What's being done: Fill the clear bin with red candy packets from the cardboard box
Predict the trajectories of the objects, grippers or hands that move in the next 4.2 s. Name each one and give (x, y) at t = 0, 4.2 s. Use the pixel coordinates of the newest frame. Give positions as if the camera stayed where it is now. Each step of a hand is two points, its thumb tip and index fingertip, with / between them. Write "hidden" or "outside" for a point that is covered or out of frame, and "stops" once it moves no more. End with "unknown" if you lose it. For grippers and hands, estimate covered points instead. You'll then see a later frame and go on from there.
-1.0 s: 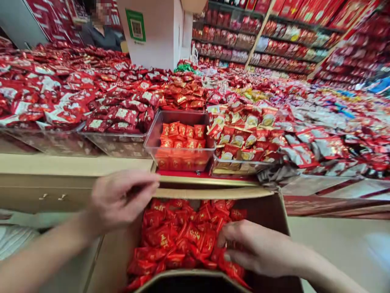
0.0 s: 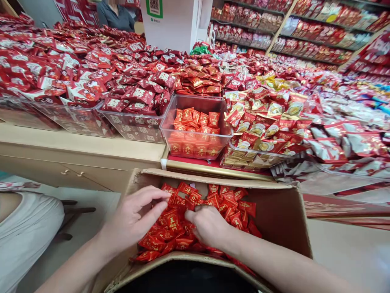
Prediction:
left hand: (164, 209)/(172, 197) (183, 204)/(193, 207)
right hand: (196, 227)/(190, 224) (190, 173)/(190, 176)

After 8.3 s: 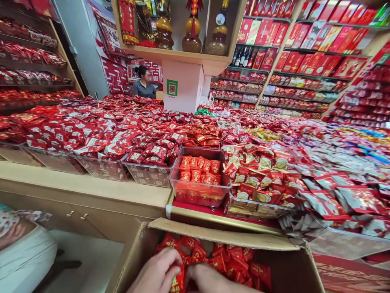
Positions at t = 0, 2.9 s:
left hand: (176, 267)/(180, 273) (217, 181)/(217, 180)
right hand: outside/(185, 292) (221, 206)/(218, 208)

